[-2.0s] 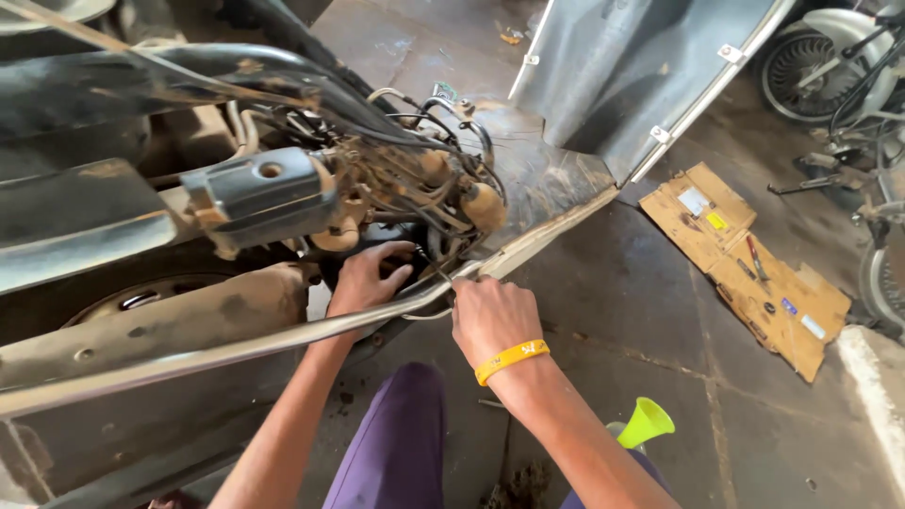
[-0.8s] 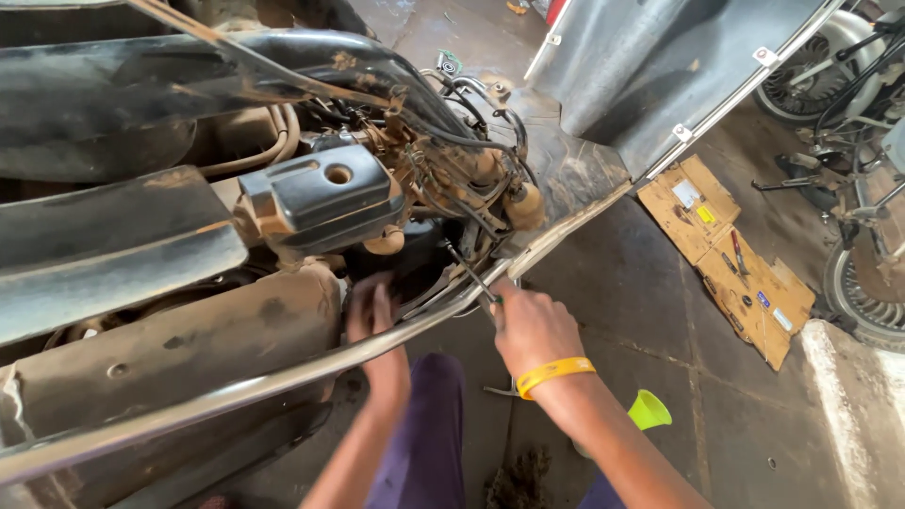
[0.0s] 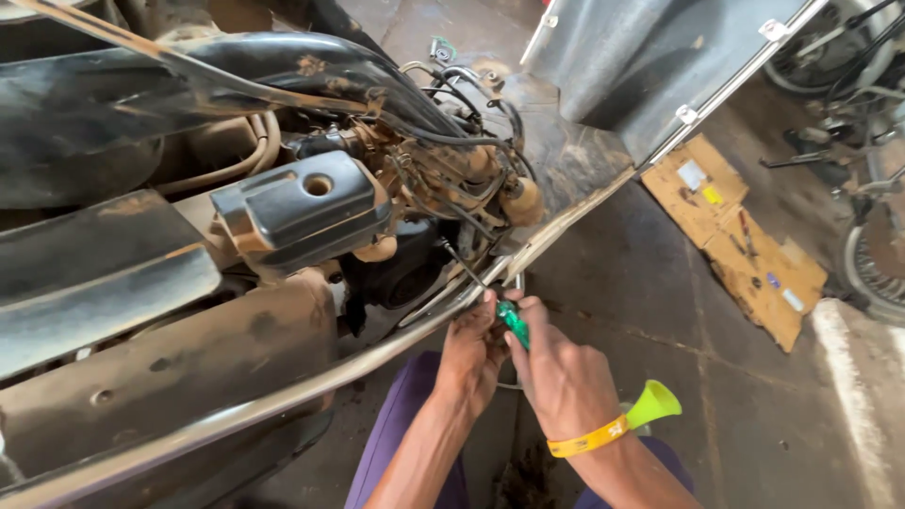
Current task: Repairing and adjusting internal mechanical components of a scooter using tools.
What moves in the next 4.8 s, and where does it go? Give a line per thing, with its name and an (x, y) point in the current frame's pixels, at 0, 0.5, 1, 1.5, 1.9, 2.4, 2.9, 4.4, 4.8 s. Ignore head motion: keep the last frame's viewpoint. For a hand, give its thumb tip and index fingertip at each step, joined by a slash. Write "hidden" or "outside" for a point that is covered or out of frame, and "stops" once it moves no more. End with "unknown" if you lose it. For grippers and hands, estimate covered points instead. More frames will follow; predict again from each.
left hand: (489, 292)/(516, 300) (475, 285)/(490, 295) (473, 282)/(494, 296) (470, 276)/(489, 287) (471, 278)/(492, 291) (481, 312)/(469, 313) (479, 290)/(498, 293) (459, 301)/(459, 300) (431, 300)/(410, 257)
right hand: (509, 335)/(524, 305) (511, 342)/(528, 312) (516, 338)/(533, 305) (514, 328)/(528, 291) (506, 310)/(521, 300) (528, 326)/(522, 277) (492, 305)/(507, 299) (521, 326)/(519, 278) (495, 326)/(489, 289)

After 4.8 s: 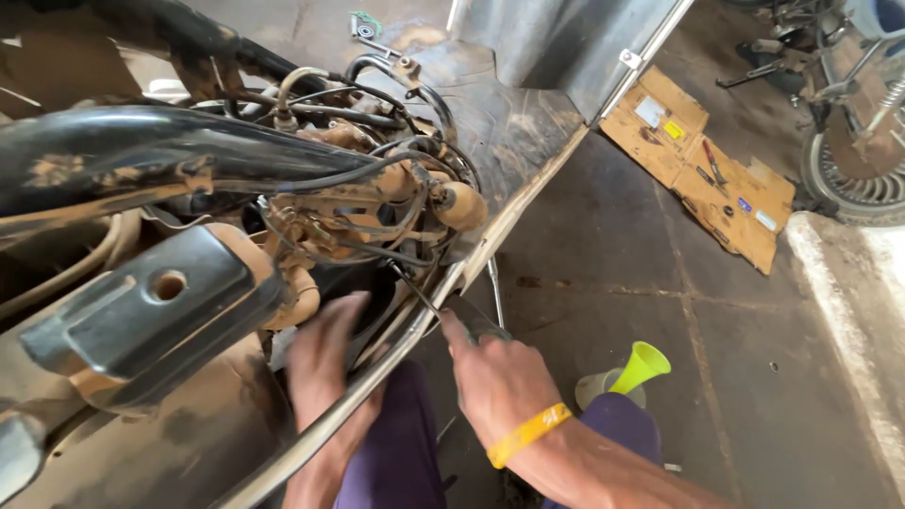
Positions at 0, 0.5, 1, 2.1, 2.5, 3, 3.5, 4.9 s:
left hand: (380, 343)/(344, 300) (406, 336)/(425, 284) (391, 351)/(419, 282) (388, 347)/(419, 284) (397, 353)/(423, 292) (393, 346)/(424, 287) (389, 352)/(417, 287) (408, 347)/(427, 303)
right hand: (459, 359)/(447, 315) (431, 357)/(457, 310) (452, 336)/(452, 311) (479, 360)/(455, 308) (447, 331)/(457, 295) (457, 347)/(446, 307) (483, 366)/(455, 312) (448, 348)/(455, 312)

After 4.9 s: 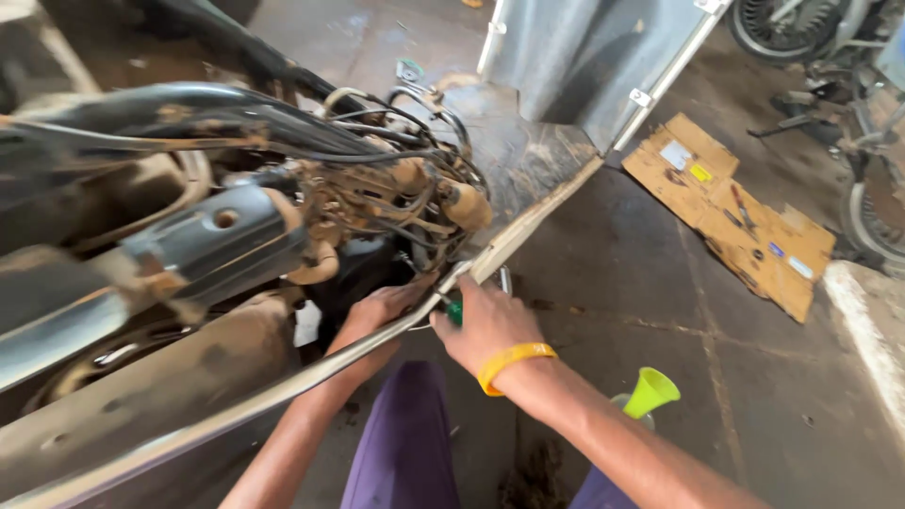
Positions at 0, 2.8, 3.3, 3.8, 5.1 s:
right hand: (444, 320)/(452, 289) outside (271, 204)/(272, 182) (461, 349)/(438, 299) (456, 316)/(460, 280)

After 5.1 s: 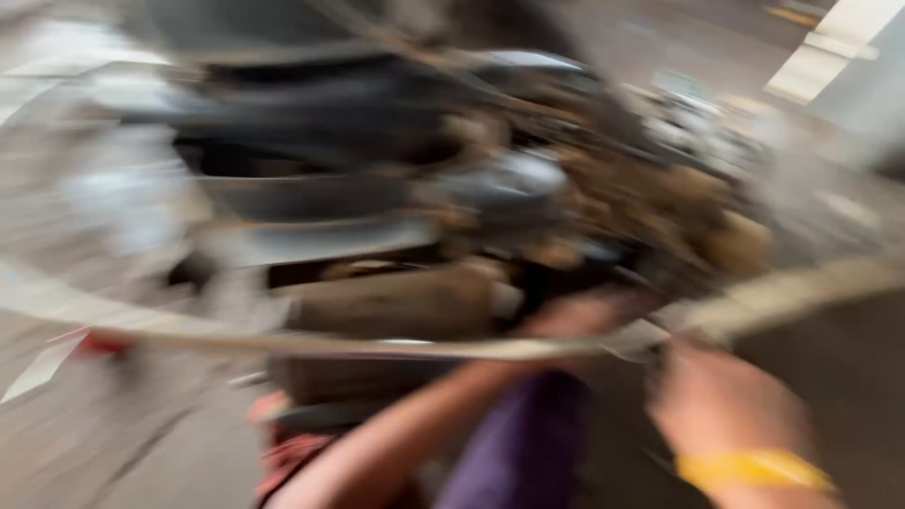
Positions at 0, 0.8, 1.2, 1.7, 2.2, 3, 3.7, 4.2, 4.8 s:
green-handled screwdriver: hidden (691, 330) (698, 320) (683, 310) (685, 318) (686, 320) (682, 320) (686, 311) (683, 324)
left hand: (642, 349)/(676, 309) (615, 331)/(635, 284) (617, 330)/(623, 280) (612, 329)/(621, 283) (630, 338)/(638, 285) (620, 333)/(638, 285) (613, 338)/(630, 290) stops
right hand: (680, 362)/(696, 330) (693, 362)/(704, 332) (724, 380)/(709, 321) (713, 368)/(699, 315) (701, 347)/(695, 317) (707, 350)/(700, 315) (700, 374)/(692, 320) (707, 365)/(709, 322) (679, 365)/(693, 328)

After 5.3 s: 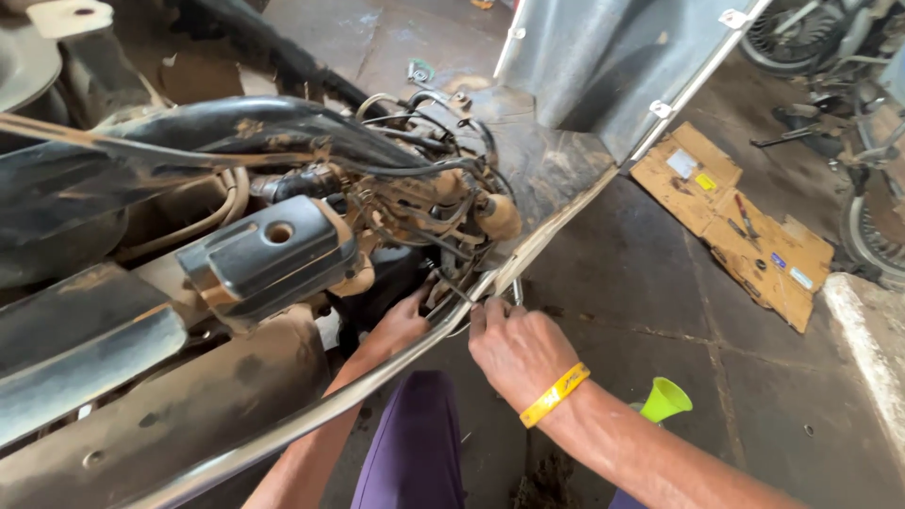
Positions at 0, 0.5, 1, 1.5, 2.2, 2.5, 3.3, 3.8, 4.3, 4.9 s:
right hand: (498, 338)/(485, 305) (495, 333)/(490, 307) (498, 338)/(479, 301) (486, 322)/(477, 294) (490, 329)/(474, 292) (484, 313)/(479, 290) (499, 332)/(488, 292) (497, 331)/(493, 298) (482, 310)/(478, 295) (495, 323)/(476, 287)

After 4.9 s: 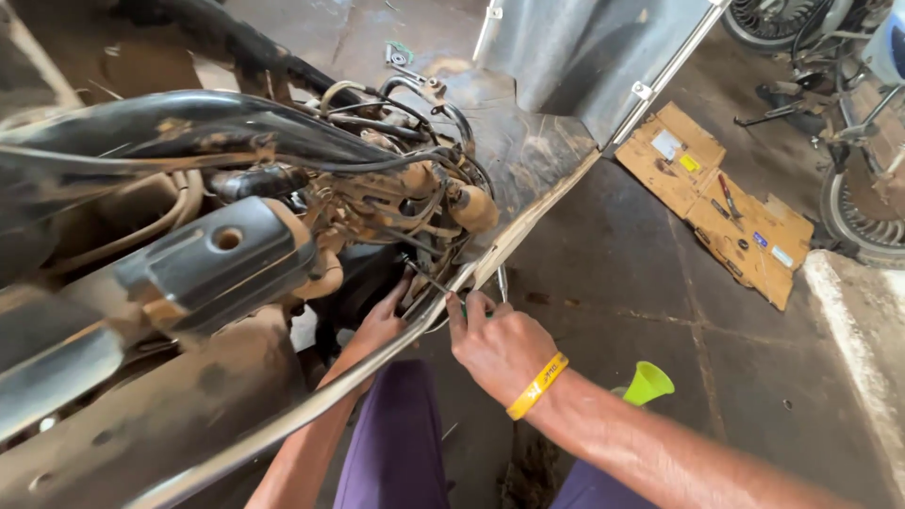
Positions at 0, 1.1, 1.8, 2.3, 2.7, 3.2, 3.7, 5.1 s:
green-handled screwdriver: (450, 294) (452, 290) (619, 389) (559, 387) (551, 392) (556, 394) (542, 402) (484, 338)
left hand: (410, 326)/(407, 278) (415, 323)/(419, 272) (381, 337)/(377, 304) (391, 358)/(373, 310) (379, 331)/(371, 280) (378, 332)/(371, 281) (398, 384)/(381, 347) (401, 307)/(405, 300)
right hand: (482, 327)/(461, 290) (479, 320)/(469, 284) (609, 416)/(601, 379) (569, 403)/(566, 386) (562, 409)/(557, 397) (568, 414)/(563, 401) (555, 414)/(551, 404) (508, 364)/(503, 348)

